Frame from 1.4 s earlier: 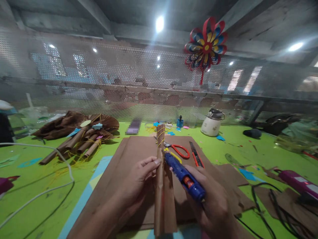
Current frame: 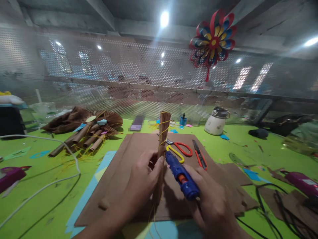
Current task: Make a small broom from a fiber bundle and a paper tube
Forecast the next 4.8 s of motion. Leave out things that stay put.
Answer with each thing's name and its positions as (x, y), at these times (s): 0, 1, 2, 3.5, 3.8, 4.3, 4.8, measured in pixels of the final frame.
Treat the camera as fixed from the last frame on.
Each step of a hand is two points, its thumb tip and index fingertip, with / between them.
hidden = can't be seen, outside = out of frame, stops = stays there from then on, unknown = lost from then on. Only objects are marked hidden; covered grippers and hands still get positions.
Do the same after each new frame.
blue hot glue gun: (181, 175) (182, 182) (178, 176) (192, 168) (198, 160) (182, 164) (176, 173)
left hand: (167, 161)/(166, 160) (160, 151)/(163, 149) (164, 155)/(165, 156) (157, 150)/(159, 147) (156, 151)/(158, 148) (163, 153)/(166, 150) (163, 153)/(164, 149)
right hand: (190, 191)/(185, 168) (192, 198)/(184, 172) (185, 190)/(181, 168) (196, 180)/(194, 164) (199, 169)/(198, 157) (189, 177)/(182, 160) (185, 185)/(177, 167)

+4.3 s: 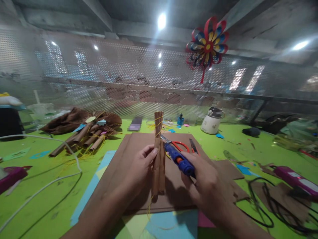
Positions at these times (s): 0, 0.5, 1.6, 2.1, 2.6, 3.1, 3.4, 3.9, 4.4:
fiber bundle wrapped in brown paper tube: (158, 154) (158, 152) (153, 152) (156, 157) (159, 159) (162, 161) (166, 161) (168, 164) (169, 165)
blue hot glue gun: (179, 159) (173, 167) (192, 154) (179, 147) (179, 150) (188, 152) stops
left hand: (161, 150)/(164, 148) (162, 150)/(163, 147) (154, 149)/(155, 147) (158, 153)/(162, 151) (162, 154)/(164, 152) (166, 155)/(168, 153) (169, 157)/(173, 155) (170, 160)/(176, 161) (171, 159)/(177, 161)
right hand: (185, 171)/(179, 155) (181, 178)/(175, 161) (197, 164)/(192, 151) (186, 152)/(181, 143) (184, 154)/(180, 148) (172, 153)/(172, 157) (171, 153)/(170, 156) (173, 153)/(173, 162) (173, 153)/(173, 162)

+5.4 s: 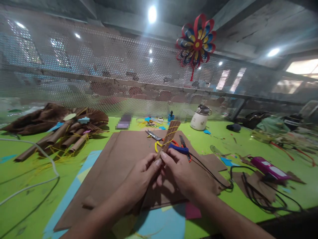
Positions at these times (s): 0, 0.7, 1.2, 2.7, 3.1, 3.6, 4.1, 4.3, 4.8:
fiber bundle wrapped in brown paper tube: (161, 155) (160, 159) (158, 160) (147, 161) (144, 157) (145, 156) (148, 151) (148, 150) (146, 145)
left hand: (164, 159)/(165, 166) (164, 161)/(164, 164) (162, 162)/(163, 165) (150, 155)/(154, 157) (147, 152)/(146, 148) (145, 150)/(147, 152) (151, 152)/(151, 152) (151, 152)/(151, 152) (149, 150)/(151, 150)
right hand: (161, 153)/(161, 160) (165, 152)/(158, 161) (166, 150)/(161, 162) (157, 159)/(155, 164) (142, 183)/(146, 185) (144, 184)/(145, 183) (149, 178)/(150, 181) (150, 178)/(150, 181) (152, 172)/(151, 176)

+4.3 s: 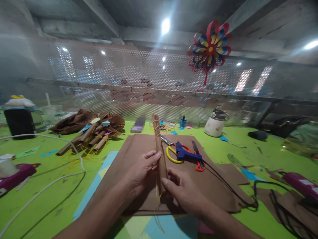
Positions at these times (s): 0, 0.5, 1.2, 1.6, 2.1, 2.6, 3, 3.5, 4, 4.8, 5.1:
fiber bundle wrapped in brown paper tube: (160, 153) (159, 148) (158, 145) (157, 146) (157, 146) (155, 146) (156, 148) (151, 145) (151, 146) (151, 144) (152, 144)
left hand: (163, 155)/(163, 155) (162, 152)/(163, 153) (162, 152)/(163, 152) (165, 155)/(165, 148) (168, 158)/(167, 158) (164, 154)/(162, 154) (164, 154)/(164, 155) (158, 150)/(159, 151) (160, 150)/(162, 153) stops
right hand: (161, 180)/(162, 183) (163, 175)/(162, 179) (166, 172)/(168, 181) (171, 175)/(170, 183) (171, 172)/(170, 179) (167, 173)/(165, 179) (163, 175)/(170, 184) (169, 171)/(171, 176) (169, 174)/(168, 178) (166, 178)/(167, 184) (170, 169)/(170, 172)

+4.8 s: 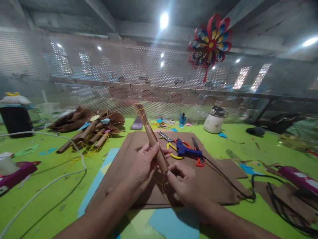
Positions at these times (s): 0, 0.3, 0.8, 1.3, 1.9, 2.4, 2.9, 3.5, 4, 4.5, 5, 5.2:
fiber bundle wrapped in brown paper tube: (153, 140) (154, 140) (156, 140) (159, 137) (164, 138) (161, 141) (158, 144) (159, 144) (159, 144) (157, 143) (156, 139) (157, 140)
left hand: (162, 145)/(161, 144) (162, 145)/(162, 146) (166, 149)/(166, 148) (169, 153)/(172, 151) (169, 152)/(170, 154) (168, 152)/(169, 153) (166, 150)/(166, 152) (165, 150)/(165, 153) (167, 150)/(167, 152) (166, 149)/(167, 149) stops
right hand: (168, 173)/(169, 178) (171, 163)/(172, 166) (165, 166)/(162, 176) (169, 161)/(165, 167) (170, 162)/(165, 171) (168, 163)/(165, 171) (185, 160)/(181, 159) (180, 159)/(186, 167) (176, 166)/(177, 171) (179, 165)/(177, 168) stops

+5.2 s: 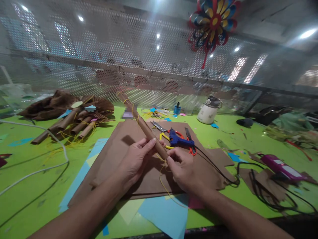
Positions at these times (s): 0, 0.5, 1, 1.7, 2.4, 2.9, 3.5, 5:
fiber bundle wrapped in brown paper tube: (148, 131) (149, 133) (150, 136) (150, 138) (152, 137) (151, 136) (151, 139) (158, 140)
blue hot glue gun: (178, 139) (178, 139) (178, 139) (178, 139) (178, 139) (178, 139) (174, 137) (189, 134)
left hand: (158, 141)/(161, 140) (157, 142)/(158, 140) (155, 142)/(155, 144) (156, 144)/(154, 148) (156, 144)/(156, 145) (157, 143)/(156, 144) (155, 143)/(154, 146) (157, 145)/(160, 150)
right hand: (169, 158)/(166, 160) (169, 159)/(167, 162) (161, 168)/(161, 168) (159, 166)/(160, 170) (163, 167)/(162, 172) (162, 169)/(162, 173) (178, 142)/(178, 140) (188, 141)/(190, 149)

